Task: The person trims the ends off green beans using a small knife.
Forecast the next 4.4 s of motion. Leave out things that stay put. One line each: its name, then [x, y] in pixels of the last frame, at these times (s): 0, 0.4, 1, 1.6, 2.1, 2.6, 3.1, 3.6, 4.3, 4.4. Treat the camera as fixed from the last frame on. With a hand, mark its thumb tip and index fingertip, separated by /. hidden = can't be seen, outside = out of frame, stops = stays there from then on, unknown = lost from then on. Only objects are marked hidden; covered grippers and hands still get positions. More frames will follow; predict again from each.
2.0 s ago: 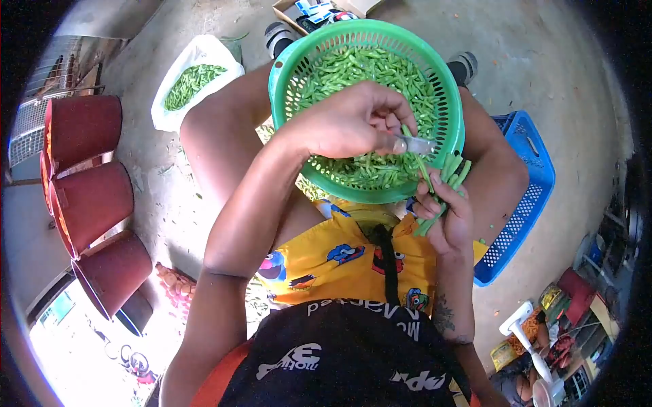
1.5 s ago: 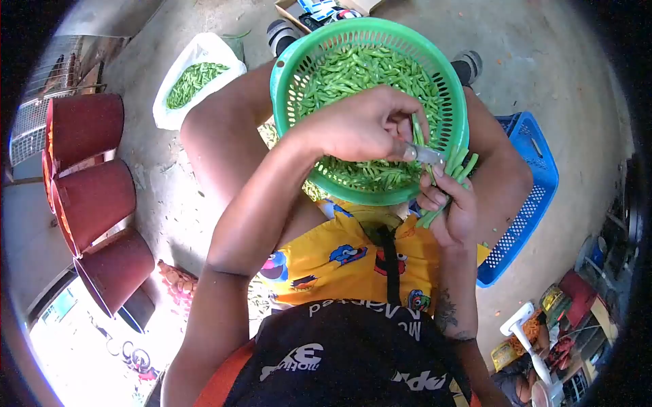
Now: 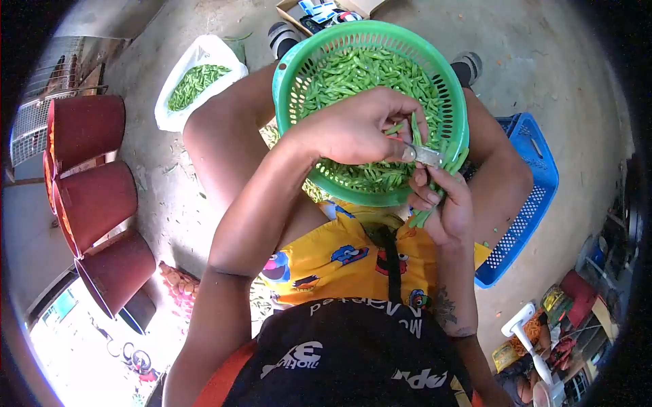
small knife with red handle: [419, 155] [401, 116] [411, 137] [401, 132] [410, 144] [408, 134] [402, 130] [407, 135] [417, 159] [419, 164]
bunch of green beans: [438, 183] [434, 173] [432, 171] [428, 176] [429, 181] [438, 184] stops
left hand: [410, 161]/[425, 144] [387, 123]/[398, 108] [395, 144]/[407, 128] [397, 136]/[409, 114] [396, 146]/[411, 132] [394, 138]/[412, 120] [391, 137]/[406, 117] [396, 138]/[407, 122] [405, 162]/[421, 146] [404, 161]/[419, 145]
right hand: [437, 165]/[422, 161] [435, 156]/[425, 159] [434, 155]/[423, 157] [434, 151]/[411, 149] [434, 172]/[416, 171] [443, 171]/[423, 172] [441, 167]/[421, 166] [438, 171]/[422, 173] [437, 167]/[420, 164] [437, 166]/[422, 163]

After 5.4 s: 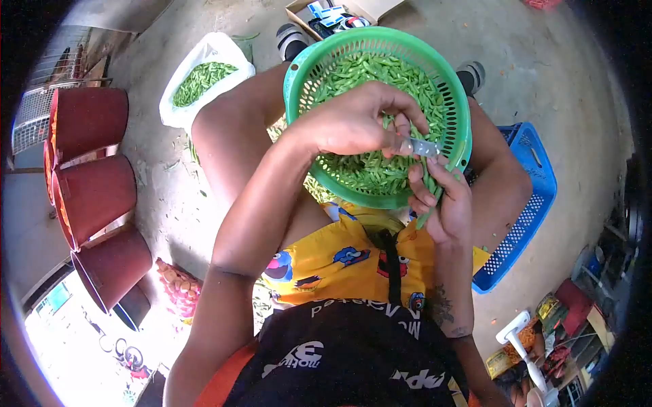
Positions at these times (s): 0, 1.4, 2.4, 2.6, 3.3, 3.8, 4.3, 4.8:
small knife with red handle: [415, 147] [409, 127] [415, 147] [417, 148] [413, 149] [415, 152] [416, 142] [411, 137]
left hand: [408, 152]/[424, 134] [397, 131]/[410, 116] [403, 149]/[417, 135] [403, 159]/[418, 141] [404, 150]/[419, 133] [402, 151]/[418, 139] [398, 144]/[416, 131] [407, 140]/[419, 119]
right hand: [437, 158]/[419, 152] [440, 166]/[432, 162] [431, 163]/[420, 162] [435, 162]/[423, 163] [429, 157]/[410, 154] [436, 174]/[418, 171] [439, 169]/[424, 165] [443, 165]/[428, 162]

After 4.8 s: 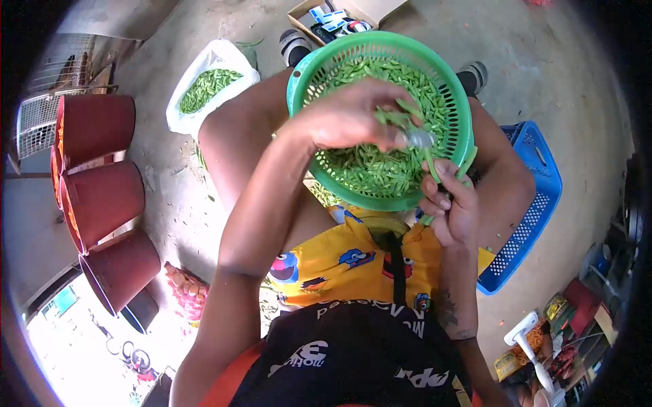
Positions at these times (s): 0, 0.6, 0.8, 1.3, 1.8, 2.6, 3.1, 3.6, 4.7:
small knife with red handle: [411, 139] [414, 135] [418, 152] [418, 150] [409, 134] [414, 146] [417, 151] [409, 132] [421, 155]
bunch of green beans: [439, 176] [437, 175] [437, 177] [436, 173] [426, 178] [436, 185] [438, 186] [439, 184] [434, 180]
left hand: [406, 143]/[418, 122] [399, 140]/[412, 121] [410, 155]/[425, 135] [413, 156]/[425, 135] [402, 134]/[417, 101] [407, 149]/[418, 134] [409, 155]/[421, 141] [403, 138]/[412, 124] [413, 159]/[424, 144]
right hand: [444, 166]/[429, 164] [441, 168]/[430, 173] [439, 166]/[428, 170] [445, 167]/[429, 166] [422, 155]/[406, 148] [442, 177]/[432, 177] [443, 178]/[434, 179] [445, 178]/[436, 178] [439, 163]/[427, 164]

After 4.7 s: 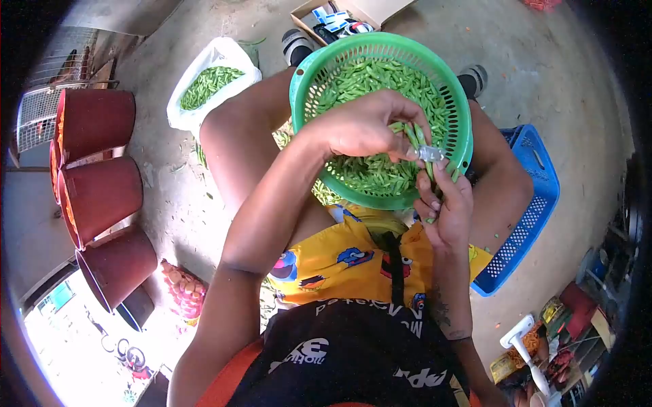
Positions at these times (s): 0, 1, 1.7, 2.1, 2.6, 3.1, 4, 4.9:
small knife with red handle: [422, 154] [421, 163] [404, 115] [410, 133] [415, 148] [420, 155] [414, 137] [421, 161]
left hand: [413, 157]/[425, 143] [411, 170]/[430, 153] [398, 122]/[412, 100] [405, 137]/[419, 121] [410, 152]/[421, 138] [413, 158]/[424, 146] [408, 142]/[419, 128] [410, 166]/[425, 152]
right hand: [440, 162]/[427, 163] [436, 166]/[428, 166] [442, 140]/[423, 127] [434, 163]/[414, 148] [433, 178]/[415, 173] [434, 172]/[417, 167] [433, 165]/[418, 162] [430, 166]/[417, 168]

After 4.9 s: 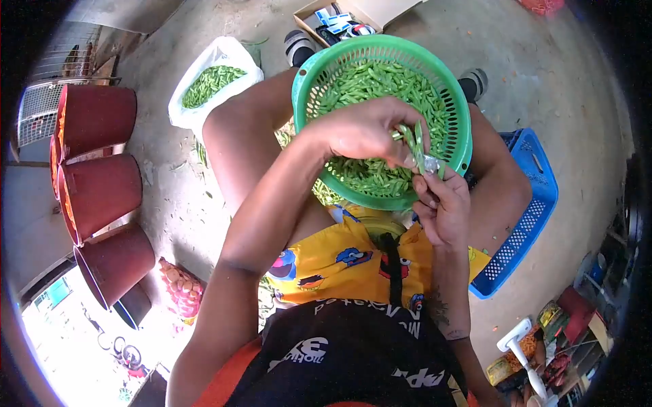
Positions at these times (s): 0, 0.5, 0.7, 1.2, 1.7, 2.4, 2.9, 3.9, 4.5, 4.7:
small knife with red handle: [421, 162] [404, 119] [423, 157] [418, 148] [421, 156] [410, 123] [412, 142] [419, 152] [423, 158] [409, 124]
left hand: [410, 166]/[425, 153] [401, 124]/[408, 113] [413, 161]/[424, 146] [409, 152]/[422, 136] [409, 158]/[427, 140] [402, 125]/[417, 101] [407, 148]/[418, 134] [411, 157]/[422, 142] [417, 163]/[425, 149] [398, 133]/[409, 118]
right hand: [430, 167]/[417, 169] [434, 166]/[422, 168] [431, 166]/[419, 166] [433, 165]/[424, 167] [432, 155]/[423, 155] [437, 155]/[425, 139] [434, 173]/[418, 174] [440, 171]/[423, 169] [435, 171]/[422, 173] [440, 176]/[429, 177]

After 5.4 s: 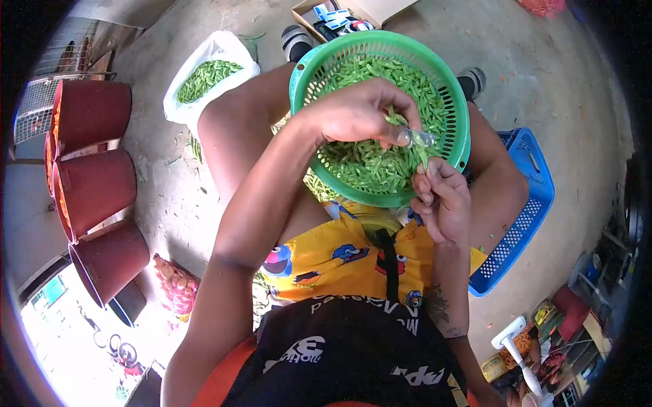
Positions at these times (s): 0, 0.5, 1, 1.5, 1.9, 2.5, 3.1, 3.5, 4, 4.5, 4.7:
small knife with red handle: [412, 137] [418, 154] [407, 109] [340, 84] [376, 75] [346, 107] [463, 203] [481, 223] [473, 268] [454, 279] [455, 287]
single green bean: hidden hidden hidden hidden hidden hidden hidden [499, 253] [477, 290] [474, 290] [471, 288]
left hand: [407, 147]/[418, 138] [411, 162]/[426, 143] [410, 111]/[410, 83] [370, 76]/[385, 74] [397, 80]/[391, 70] [362, 115]/[363, 101] [471, 204]/[457, 204] [483, 228]/[473, 237] [483, 277]/[458, 282] [459, 297]/[441, 281] [459, 313]/[449, 286]
right hand: [432, 167]/[422, 168] [432, 168]/[425, 164] [429, 157]/[448, 132] [396, 116]/[396, 76] [425, 131]/[427, 108] [533, 226]/[537, 220] [472, 221]/[473, 222] [503, 253]/[498, 246] [466, 300]/[469, 290] [473, 288]/[475, 282] [480, 283]/[480, 276]

